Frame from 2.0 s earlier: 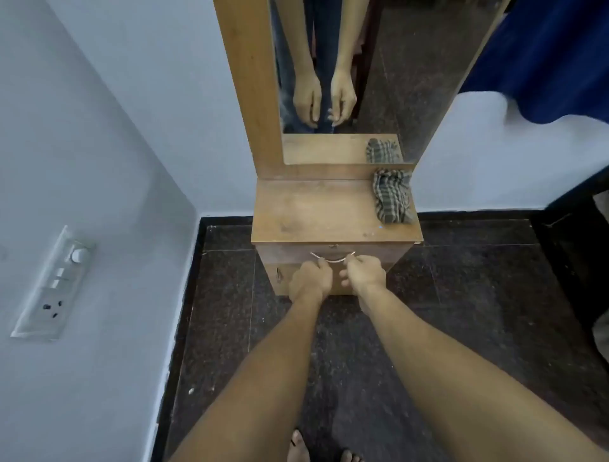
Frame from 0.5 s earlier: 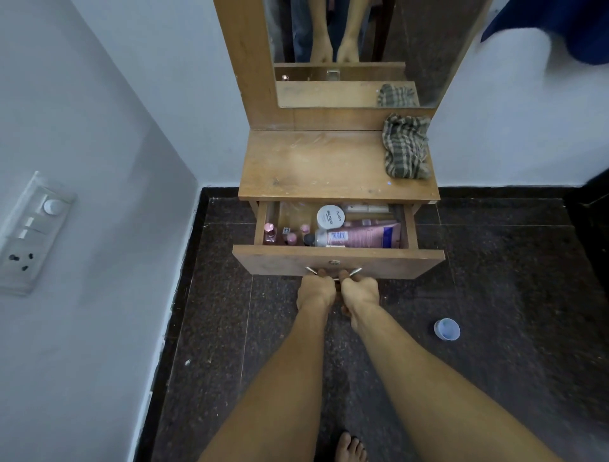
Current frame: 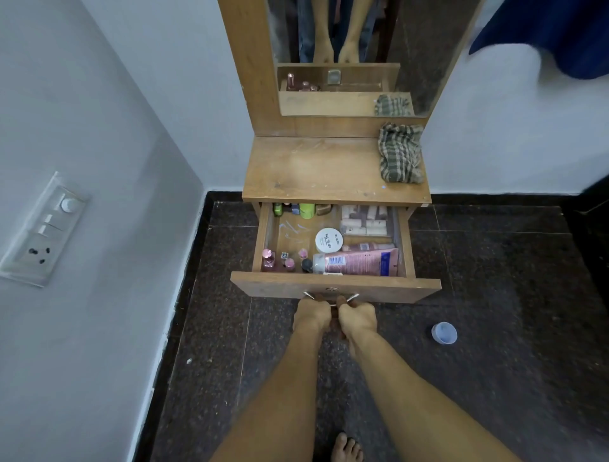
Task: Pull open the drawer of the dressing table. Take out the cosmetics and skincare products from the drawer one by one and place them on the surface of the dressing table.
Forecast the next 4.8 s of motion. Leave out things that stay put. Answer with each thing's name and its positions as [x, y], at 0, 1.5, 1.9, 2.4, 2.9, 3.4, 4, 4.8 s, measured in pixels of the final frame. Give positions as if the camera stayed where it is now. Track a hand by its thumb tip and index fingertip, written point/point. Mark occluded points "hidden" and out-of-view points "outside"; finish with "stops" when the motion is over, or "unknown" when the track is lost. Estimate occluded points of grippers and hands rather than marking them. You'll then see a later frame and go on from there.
wooden drawer: [335, 259] [337, 278] stops
beige nail polish with dark cap: [324, 209] [324, 209] [309, 215] [297, 219] [299, 213] [252, 101] [216, 87] [226, 99]
left hand: [322, 299]/[331, 311] [320, 275]/[314, 292] [303, 217]/[301, 221] [296, 225]/[295, 228] [293, 222]/[292, 225] [291, 172]/[277, 169] [250, 135]/[251, 136] [255, 170]/[253, 166]
right hand: [338, 301]/[336, 308] [335, 286]/[332, 312] [325, 222]/[321, 223] [321, 226]/[323, 218] [321, 225]/[323, 225] [291, 134]/[290, 138] [259, 116]/[261, 122] [297, 218]/[303, 207]

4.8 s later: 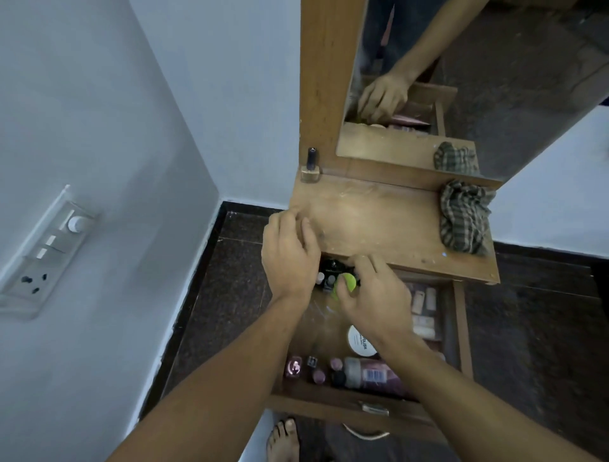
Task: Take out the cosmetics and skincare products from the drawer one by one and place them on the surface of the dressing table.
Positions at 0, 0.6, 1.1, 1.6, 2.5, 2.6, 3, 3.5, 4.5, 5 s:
lime green roll-on bottle: [345, 284] [345, 286] [331, 190] [305, 169] stops
small blue spray bottle: [329, 283] [329, 283] [329, 283] [329, 283] [329, 283] [329, 283] [333, 282] [311, 203] [298, 188] [298, 188]
left hand: [303, 221]/[300, 213] [299, 237]/[296, 228] [323, 224]/[304, 206] [302, 191]/[297, 188] [293, 224]/[284, 218] [295, 231]/[286, 225] [296, 235]/[287, 231] [306, 226]/[293, 208] [310, 201]/[293, 195] [299, 227]/[285, 217]
right hand: [342, 280]/[350, 268] [343, 293]/[349, 274] [328, 189]/[339, 171] [304, 166]/[311, 152] [338, 283]/[339, 276] [332, 285]/[335, 275] [332, 281]/[332, 278] [320, 189]/[317, 186] [338, 206]/[339, 204] [334, 271]/[337, 270]

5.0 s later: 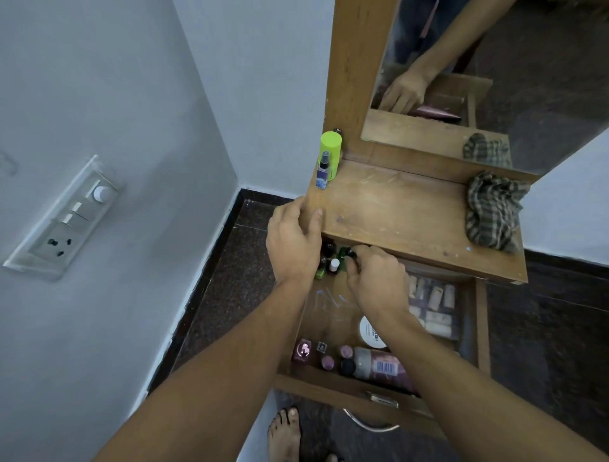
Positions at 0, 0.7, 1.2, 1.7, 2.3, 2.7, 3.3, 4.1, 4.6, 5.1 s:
green glass bottle with black cap: [348, 255] [350, 260] [358, 252] [325, 185] [320, 184] stops
dark nail polish with white cap: [334, 267] [334, 267] [334, 267] [334, 267] [334, 267] [334, 267] [338, 264] [317, 190] stops
left hand: [318, 209]/[304, 199] [319, 204]/[303, 194] [319, 209]/[307, 195] [338, 203]/[310, 189] [331, 196]/[311, 186] [335, 199]/[304, 185] [323, 212]/[299, 193] [318, 207]/[305, 195] [315, 208]/[306, 198] [320, 207]/[307, 196]
right hand: [350, 257]/[354, 257] [346, 263]/[351, 254] [363, 247]/[365, 234] [329, 164]/[330, 152] [320, 163]/[324, 153] [353, 231]/[353, 228] [340, 263]/[341, 261] [318, 180]/[319, 178] [314, 184]/[317, 182] [336, 213]/[337, 213]

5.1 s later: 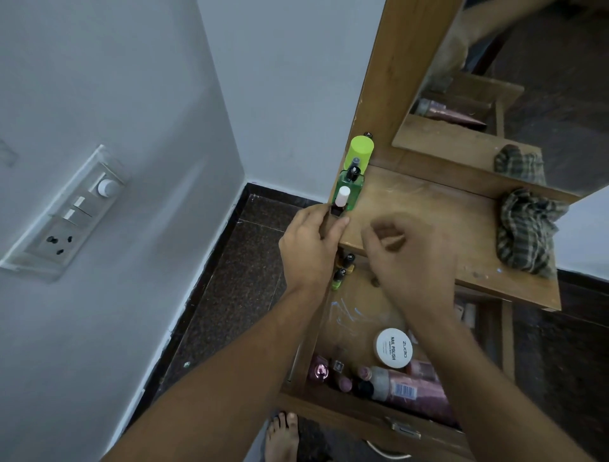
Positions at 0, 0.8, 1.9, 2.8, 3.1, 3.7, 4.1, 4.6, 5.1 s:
lime nail polish with black cap: [338, 279] [360, 277] [378, 162] [383, 156] stops
clear bottle with black cap: [384, 277] [384, 277] [384, 277] [384, 277] [384, 276] [379, 285] [413, 218] [376, 178] [378, 174]
left hand: [346, 217]/[330, 203] [340, 226]/[320, 211] [356, 227]/[329, 201] [356, 226]/[323, 203] stops
right hand: [367, 228]/[368, 227] [365, 273]/[369, 274] [385, 147]/[388, 141] [389, 283]/[398, 283] [385, 284]/[396, 284] [374, 285]/[383, 283] [413, 218]/[418, 210] [376, 175]/[384, 163] [398, 188]/[411, 174]

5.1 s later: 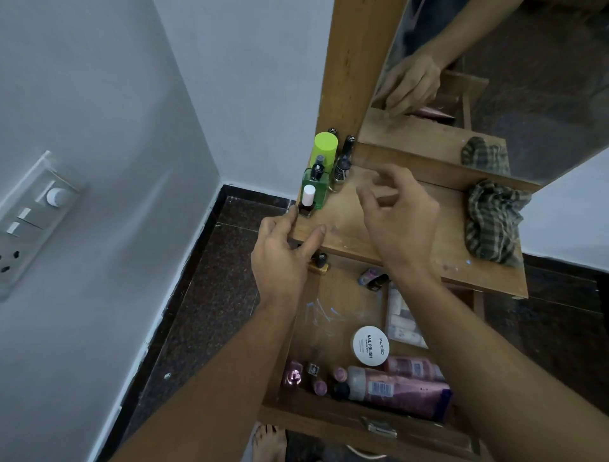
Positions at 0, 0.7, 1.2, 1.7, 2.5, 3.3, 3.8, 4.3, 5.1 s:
dark red nail polish: [378, 283] [382, 284] [396, 290] [346, 187] stops
pink and blue lip balm tube: [368, 276] [368, 276] [368, 276] [368, 276] [368, 276] [381, 269] [342, 197] [336, 200] [338, 196]
left hand: [321, 226]/[293, 203] [326, 226]/[287, 206] [332, 234]/[305, 225] [349, 220]/[338, 214] [349, 240]/[347, 239] [353, 263]/[349, 248] [345, 219]/[337, 216] [333, 218]/[329, 211] [303, 257]/[298, 252]
right hand: [363, 184]/[376, 169] [382, 288]/[393, 289] [393, 285]/[397, 285] [351, 173]/[353, 169] [386, 268]/[386, 269] [385, 265]/[390, 264] [344, 187]/[347, 190] [337, 194]/[345, 192] [321, 269]/[323, 251]

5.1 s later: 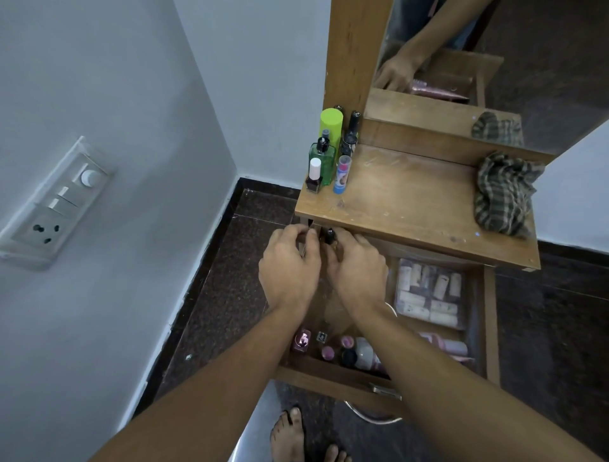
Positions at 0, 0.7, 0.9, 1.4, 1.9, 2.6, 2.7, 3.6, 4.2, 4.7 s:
yellow nail polish with black cap: [327, 238] [345, 190] [335, 181] [330, 183] stops
round white jar: [390, 311] [390, 311] [390, 311] [390, 311] [390, 311] [406, 193] [394, 166] [371, 156] stops
lipstick with pink top: [347, 341] [347, 341] [347, 341] [347, 341] [347, 341] [347, 341] [347, 341] [347, 341] [348, 342] [363, 313]
left hand: [311, 228]/[306, 226] [341, 220]/[330, 208] [336, 205]/[319, 202] [332, 198]/[319, 194] [338, 231]/[337, 233] [325, 228]/[327, 231] [327, 222]/[329, 225] [355, 223]/[356, 221] [341, 263]/[344, 260] [341, 252]/[343, 250]
right hand: [328, 242]/[331, 226] [350, 178]/[351, 176] [339, 170]/[339, 165] [334, 174]/[337, 166] [367, 316]/[384, 305] [386, 200]/[410, 171] [377, 172]/[396, 145] [394, 183]/[400, 176] [349, 353]/[338, 341] [355, 320]/[354, 318]

